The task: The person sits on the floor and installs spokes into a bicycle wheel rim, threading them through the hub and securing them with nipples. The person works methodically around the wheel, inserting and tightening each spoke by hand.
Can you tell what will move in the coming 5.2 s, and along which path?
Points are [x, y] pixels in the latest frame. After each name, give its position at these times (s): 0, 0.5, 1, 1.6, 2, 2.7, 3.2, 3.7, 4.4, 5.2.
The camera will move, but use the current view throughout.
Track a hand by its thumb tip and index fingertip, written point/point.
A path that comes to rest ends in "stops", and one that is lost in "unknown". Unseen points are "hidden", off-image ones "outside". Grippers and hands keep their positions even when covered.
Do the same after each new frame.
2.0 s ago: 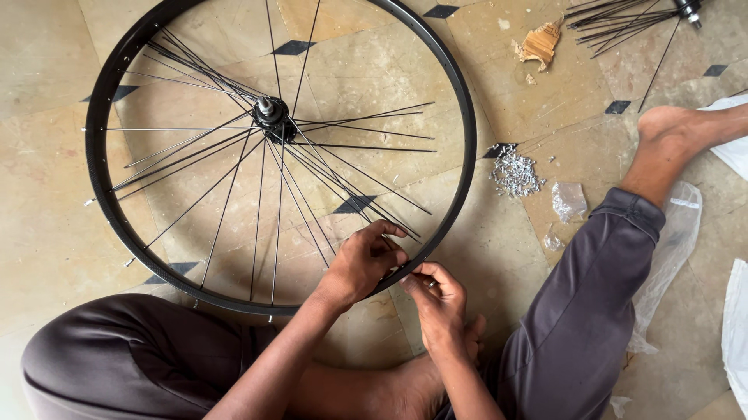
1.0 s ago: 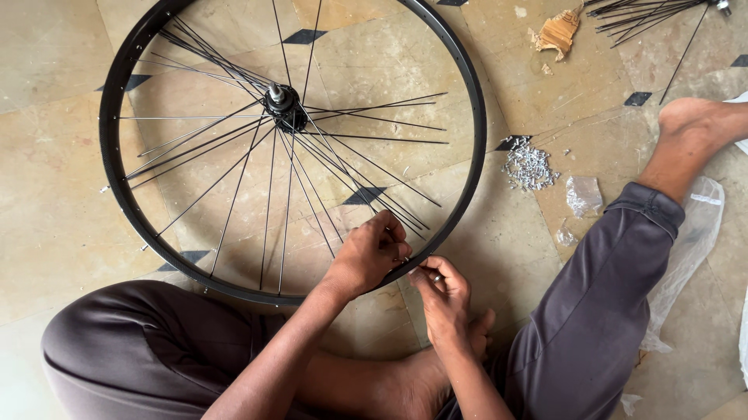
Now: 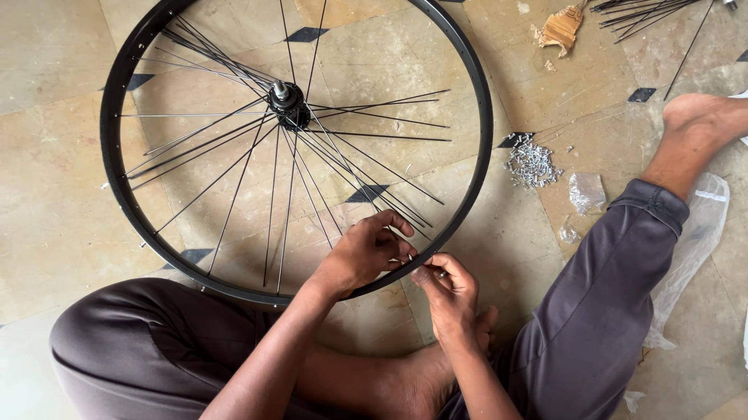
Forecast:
left hand: [403, 250]/[407, 236] [403, 247]/[405, 237] [399, 249]/[407, 214] [403, 256]/[405, 227] [408, 250]/[403, 233] [407, 253]/[412, 234] [403, 250]/[406, 238] [404, 243]/[396, 230] [405, 255]/[407, 238] [407, 248]/[411, 239]

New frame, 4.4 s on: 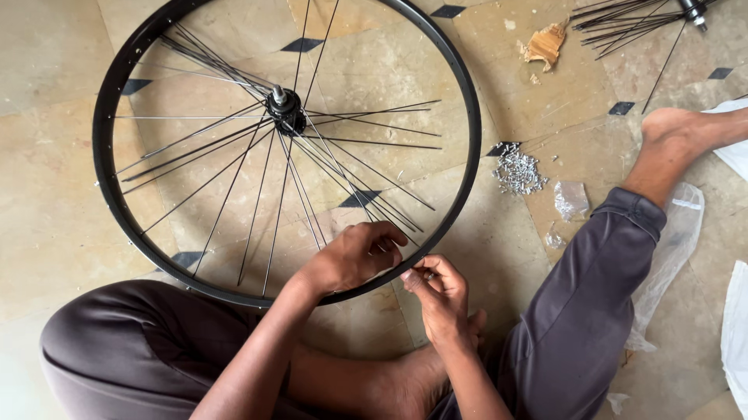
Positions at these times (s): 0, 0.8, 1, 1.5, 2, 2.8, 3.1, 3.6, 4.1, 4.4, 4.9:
black bicycle wheel with hub and spokes: [286, 119] [287, 119] [286, 118] [283, 119] [274, 132] [285, 130] [284, 130] [290, 125] [288, 127] stops
left hand: [397, 259]/[399, 243] [399, 252]/[403, 244] [394, 247]/[396, 238] [388, 263]/[383, 261] [352, 275]/[349, 279] [417, 229]/[413, 239] [421, 232]/[422, 249] [415, 227]/[413, 243] [417, 228]/[417, 245] [419, 228]/[420, 247] [400, 229]/[394, 219]
right hand: [406, 273]/[410, 266] [408, 273]/[412, 264] [410, 272]/[413, 265] [408, 274]/[406, 272] [513, 199]/[521, 186] [447, 233]/[445, 222] [458, 260]/[458, 249] [439, 262]/[444, 252] [433, 259]/[434, 251] stops

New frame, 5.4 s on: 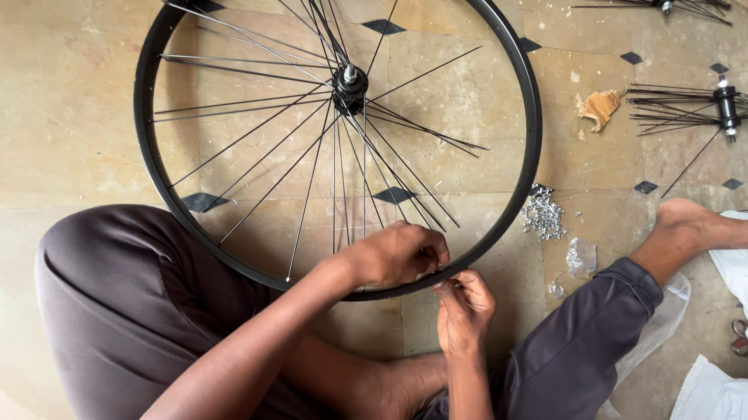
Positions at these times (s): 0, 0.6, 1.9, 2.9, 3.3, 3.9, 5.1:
left hand: [425, 265]/[440, 259] [435, 267]/[445, 252] [413, 271]/[428, 251] [420, 256]/[435, 245] [420, 268]/[435, 262] [415, 270]/[403, 261] [394, 101]/[391, 132]
right hand: [436, 282]/[447, 274] [438, 283]/[447, 276] [436, 285]/[443, 276] [439, 285]/[444, 276] [433, 288]/[439, 276] [416, 288]/[431, 267] [336, 305]/[342, 287]

